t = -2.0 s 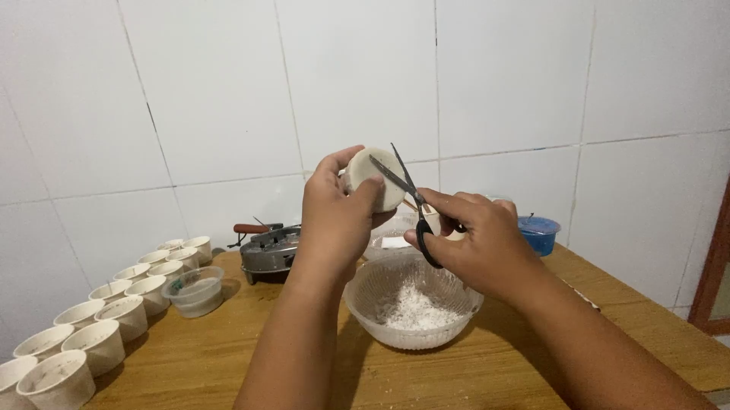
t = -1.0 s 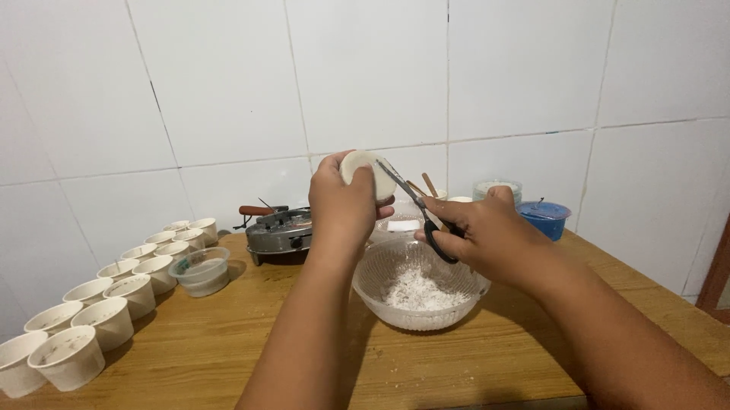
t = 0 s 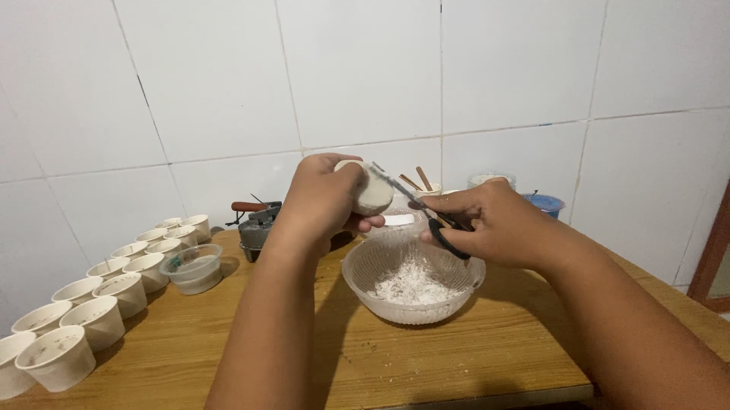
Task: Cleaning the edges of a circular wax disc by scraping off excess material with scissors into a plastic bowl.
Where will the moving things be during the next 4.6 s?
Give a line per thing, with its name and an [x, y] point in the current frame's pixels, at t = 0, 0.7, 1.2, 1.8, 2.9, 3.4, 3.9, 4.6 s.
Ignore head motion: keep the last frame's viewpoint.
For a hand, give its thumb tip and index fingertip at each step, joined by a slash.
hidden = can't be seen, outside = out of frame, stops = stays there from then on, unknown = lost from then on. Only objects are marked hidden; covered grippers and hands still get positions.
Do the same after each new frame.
round white wax disc: [366, 188] [370, 197] [376, 199] [407, 175] [433, 197] hidden hidden hidden
black-handled scissors: [421, 206] [420, 213] [420, 210] [453, 242] [458, 207] [458, 199] [444, 206] [216, 182]
left hand: [361, 176]/[363, 172] [366, 185]/[363, 179] [375, 184]/[366, 176] [389, 181]/[413, 178] [412, 209]/[433, 200] [441, 207]/[482, 183] [435, 208]/[454, 192] [238, 175]/[228, 166]
right hand: [429, 239]/[417, 209] [423, 246]/[413, 213] [425, 240]/[415, 211] [460, 269]/[464, 270] [479, 175]/[491, 193] [485, 148]/[501, 171] [470, 183]/[483, 188] outside/[448, 341]

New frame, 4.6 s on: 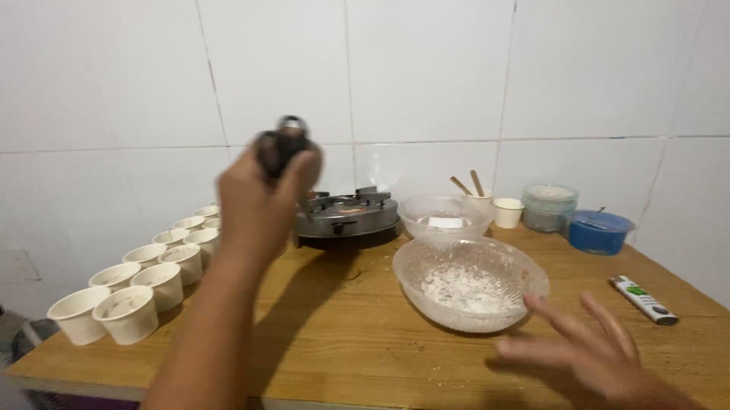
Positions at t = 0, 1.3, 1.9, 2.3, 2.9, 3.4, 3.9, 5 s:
round white wax disc: hidden [513, 196] hidden hidden [465, 216] [446, 209] [458, 200] [444, 155]
black-handled scissors: [287, 162] [497, 192] [508, 168] [507, 169] [513, 215] [529, 152] [576, 110] [487, 179]
left hand: [309, 157]/[299, 147] [514, 160]/[519, 148] [493, 185]/[526, 169] [500, 187]/[511, 140] [472, 238]/[478, 211] [449, 227]/[439, 194] [458, 217]/[452, 197] [457, 153]/[436, 126]
right hand: outside/[499, 347] [526, 178]/[512, 151] [508, 175]/[519, 152] [508, 178]/[530, 164] [538, 171]/[525, 178] [581, 136]/[571, 155] [635, 106]/[620, 148] [474, 211]/[483, 178]

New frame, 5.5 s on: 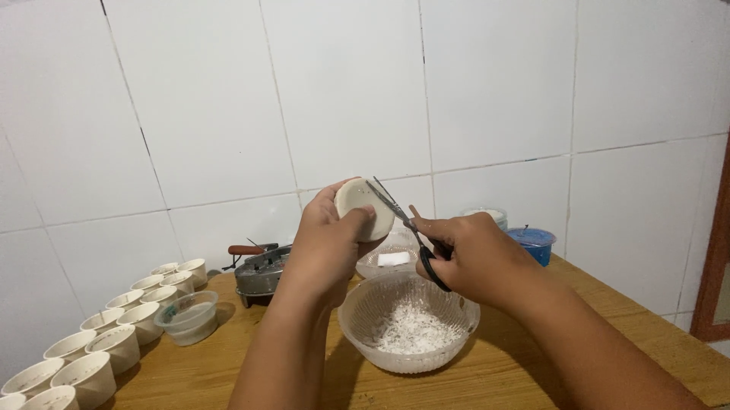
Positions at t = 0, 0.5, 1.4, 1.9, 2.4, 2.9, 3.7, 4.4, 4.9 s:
round white wax disc: [365, 210] [359, 211] [361, 215] [356, 217] [357, 218] [357, 218] [359, 220] [359, 222] [366, 228]
black-handled scissors: [413, 229] [416, 232] [416, 237] [419, 243] [418, 245] [421, 242] [422, 243] [426, 248] [427, 247]
left hand: [377, 211]/[362, 185] [376, 210]/[359, 193] [378, 212]/[358, 198] [369, 209]/[354, 202] [367, 214]/[354, 205] [367, 213]/[355, 205] [367, 215]/[359, 209] [365, 218]/[358, 218] [371, 219]/[363, 220]
right hand: [418, 261]/[412, 228] [434, 259]/[418, 227] [430, 265]/[414, 238] [433, 271]/[413, 241] [424, 275]/[415, 244] [429, 266]/[416, 241] [434, 268]/[418, 245] [441, 271]/[425, 252] [441, 273]/[425, 253]

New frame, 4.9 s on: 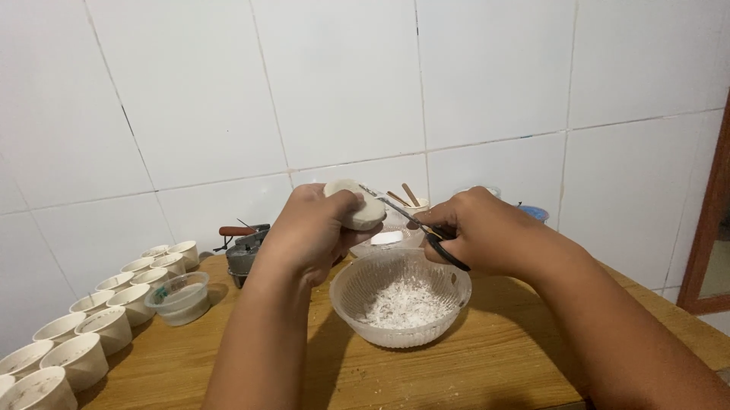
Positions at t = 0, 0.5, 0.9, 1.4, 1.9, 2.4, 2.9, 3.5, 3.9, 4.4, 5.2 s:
round white wax disc: [356, 205] [356, 204] [359, 207] [366, 213] [358, 207] [367, 212] [362, 210] [363, 213] [360, 212] [368, 216] [367, 216]
left hand: [360, 196]/[353, 197] [360, 193]/[355, 194] [364, 199]/[361, 197] [370, 206]/[370, 205] [358, 198]/[362, 200] [368, 206]/[372, 205] [363, 203]/[371, 206] [364, 206]/[372, 205] [360, 204]/[368, 206] [368, 209]/[376, 210] [366, 208]/[377, 210]
right hand: [431, 250]/[415, 231] [431, 250]/[415, 229] [429, 248]/[415, 229] [427, 248]/[412, 232] [437, 245]/[417, 231] [435, 249]/[414, 235] [442, 246]/[421, 229] [442, 247]/[418, 227] [442, 246]/[419, 229] [441, 249]/[419, 235] [446, 250]/[429, 246]

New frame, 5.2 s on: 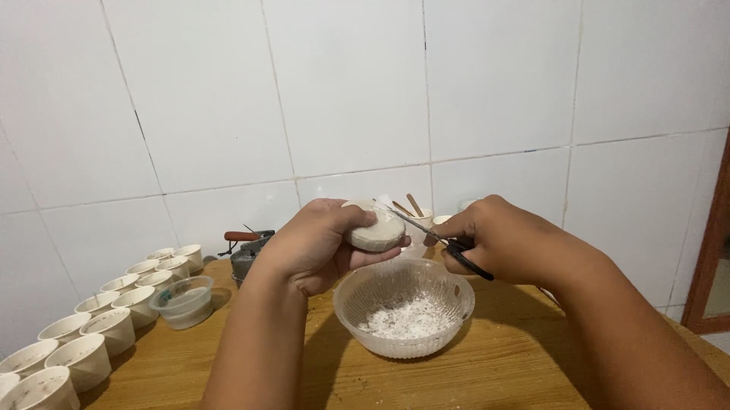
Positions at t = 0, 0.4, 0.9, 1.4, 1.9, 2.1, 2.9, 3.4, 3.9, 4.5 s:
round white wax disc: [374, 227] [380, 231] [379, 235] [380, 241] [405, 229] [407, 232] [405, 222] [383, 252] [393, 240] [393, 225]
black-handled scissors: [435, 237] [437, 240] [452, 241] [467, 283] [454, 265] [440, 254] [441, 239] [458, 224] [424, 213] [455, 265]
left hand: [374, 219]/[384, 221] [378, 224]/[387, 223] [380, 227]/[393, 240] [381, 249]/[380, 236] [407, 239]/[418, 229] [395, 240]/[424, 237] [381, 227]/[411, 221] [338, 251]/[385, 254] [385, 263]/[382, 228] [391, 250]/[380, 218]
right hand: [453, 262]/[436, 258] [451, 267]/[437, 263] [460, 265]/[475, 281] [463, 324]/[490, 292] [447, 301]/[467, 273] [436, 293]/[457, 268] [442, 278]/[458, 243] [468, 252]/[469, 245] [451, 244]/[441, 224] [465, 292]/[478, 280]

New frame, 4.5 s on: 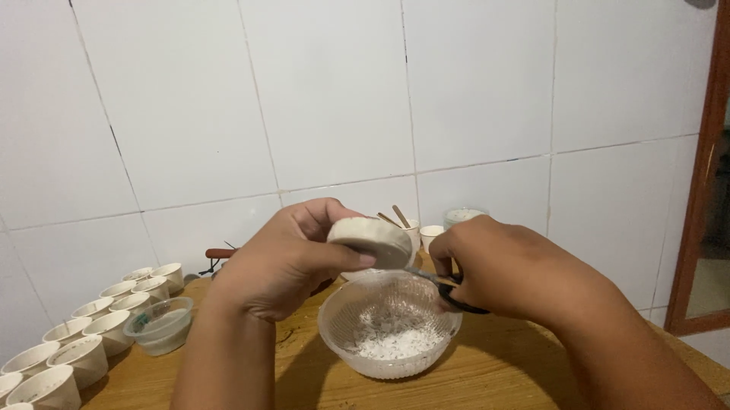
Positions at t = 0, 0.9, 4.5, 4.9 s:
round white wax disc: [371, 241] [383, 238] [155, 292] [146, 297]
black-handled scissors: [436, 280] [424, 253] [102, 301] [91, 305]
left hand: [369, 267]/[357, 235] [398, 248]/[386, 244] [157, 279]/[157, 286] [144, 284]/[153, 287]
right hand: [447, 308]/[459, 295] [425, 273]/[424, 255] unknown

